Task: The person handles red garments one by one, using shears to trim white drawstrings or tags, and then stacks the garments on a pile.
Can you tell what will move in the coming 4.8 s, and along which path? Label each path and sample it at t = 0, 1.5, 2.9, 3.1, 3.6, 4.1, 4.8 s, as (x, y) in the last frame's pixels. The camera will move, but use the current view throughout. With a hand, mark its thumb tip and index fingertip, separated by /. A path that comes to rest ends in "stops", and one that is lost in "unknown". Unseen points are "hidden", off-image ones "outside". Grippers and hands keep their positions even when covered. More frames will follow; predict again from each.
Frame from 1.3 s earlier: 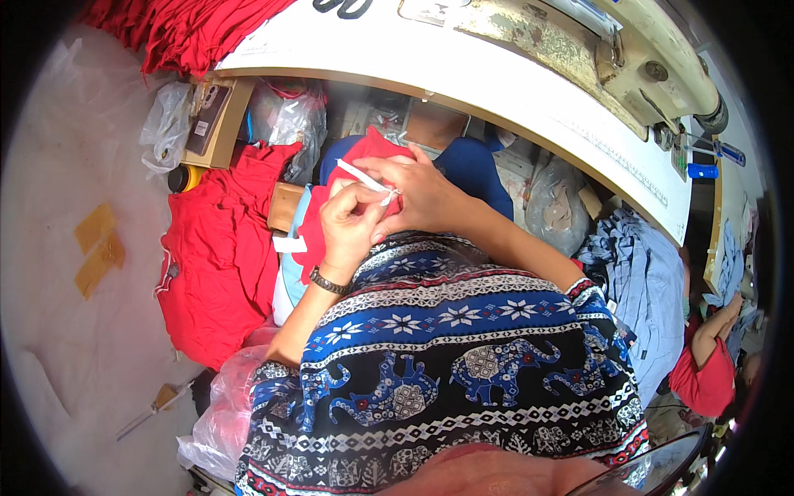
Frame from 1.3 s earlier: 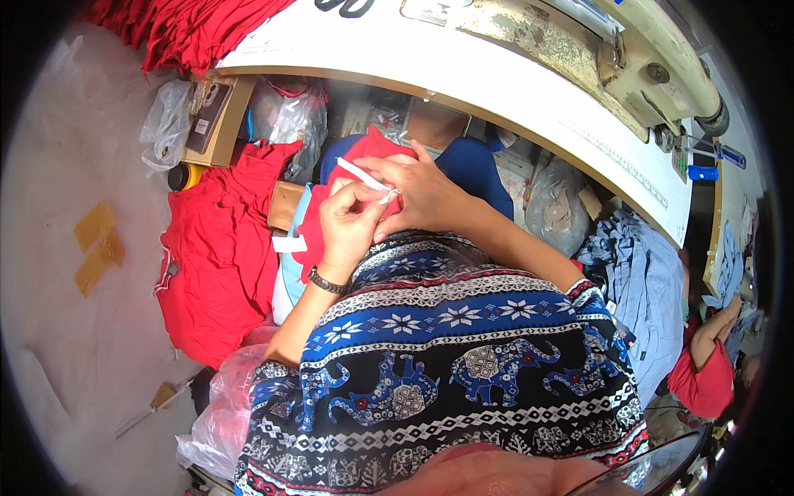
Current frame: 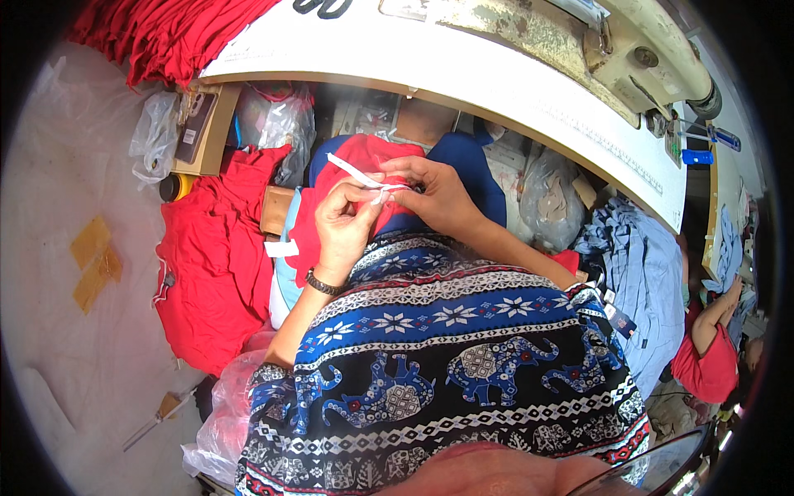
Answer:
red shirt with white neck tape: (347, 180) (372, 207) (353, 191) (353, 193) (350, 198) (354, 202) (373, 185)
black-handled shears: (324, 6) (324, 6) (337, 225) (339, 220) (350, 223) (294, 119) (327, 29)
left hand: (383, 196)/(375, 198) (378, 155)/(370, 147) (317, 265)/(319, 242) (322, 258)/(324, 234) (339, 260)/(336, 237) (300, 158)/(288, 159) (335, 214)/(331, 208)
right hand: (392, 196)/(383, 171) (392, 179)/(385, 182) (392, 174)/(381, 175) (391, 179)/(383, 183) (385, 190)/(379, 196) (404, 185)/(393, 167) (428, 156)/(421, 147)

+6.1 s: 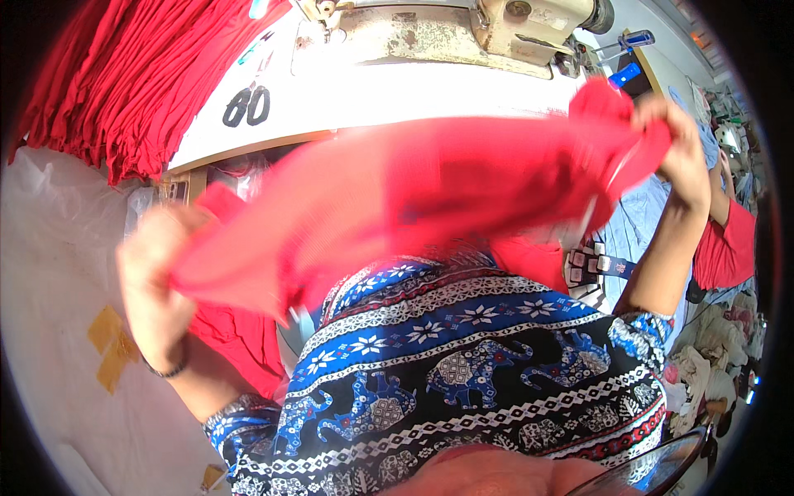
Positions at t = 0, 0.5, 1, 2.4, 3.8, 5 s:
red shirt with white neck tape: (416, 192) (392, 199) (378, 182) stops
red shirt with white neck tape: (242, 341) (242, 341) (242, 341) (242, 341) (269, 254) (143, 324)
left hand: (197, 256)/(201, 233) (352, 231)/(368, 191) (370, 293)/(375, 272) (352, 232)/(353, 217) (367, 256)/(372, 243) (242, 275)/(222, 262)
right hand: (641, 143)/(635, 123) (482, 199)/(482, 175) (438, 261)/(424, 250) (402, 238)/(398, 237) (357, 208)/(355, 210) (272, 188)/(263, 189)

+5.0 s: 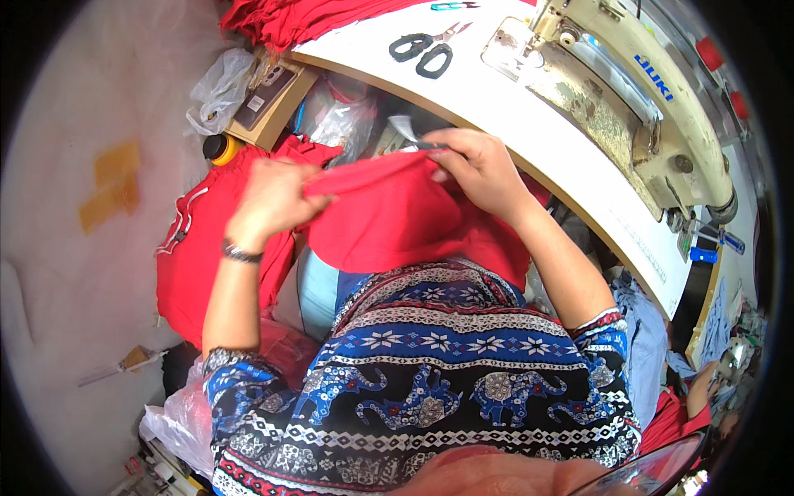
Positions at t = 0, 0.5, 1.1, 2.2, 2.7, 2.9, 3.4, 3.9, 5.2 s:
red shirt with white neck tape: (391, 213) (382, 203) (386, 199) (386, 195) (379, 205) (401, 201) (398, 195) (394, 195) (392, 201)
left hand: (326, 204)/(314, 176) (391, 265)/(385, 249) (393, 255)/(401, 247) (416, 226)/(421, 227) (416, 244)/(418, 243) (410, 219)/(413, 213) (404, 226)/(407, 223) (410, 228)/(413, 225) (406, 219)/(402, 217)
right hand: (437, 155)/(424, 148) (450, 233)/(443, 217) (428, 229)/(432, 220) (433, 230)/(439, 221) (421, 189)/(415, 187) (429, 213)/(414, 212) (448, 210)/(438, 197) (429, 207)/(422, 202) (422, 233)/(427, 221)

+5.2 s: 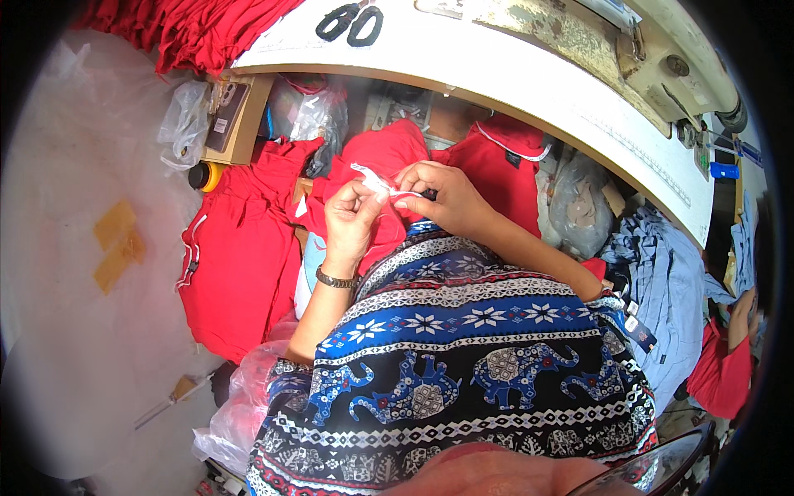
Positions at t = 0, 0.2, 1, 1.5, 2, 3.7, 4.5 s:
red shirt with white neck tape: (372, 180) (371, 178) (381, 196) (372, 202) (394, 207) (377, 200) (389, 197)
left hand: (382, 196)/(377, 195) (380, 196)/(370, 196) (362, 197)/(310, 184) (422, 184)/(385, 162) (412, 175)/(380, 152) (429, 164)/(419, 150) (346, 42)/(337, 27)
right hand: (402, 207)/(405, 193) (403, 203)/(408, 193) (431, 229)/(435, 180) (405, 231)/(384, 144) (415, 188)/(408, 157) (443, 175)/(436, 171) (458, 164)/(445, 160)

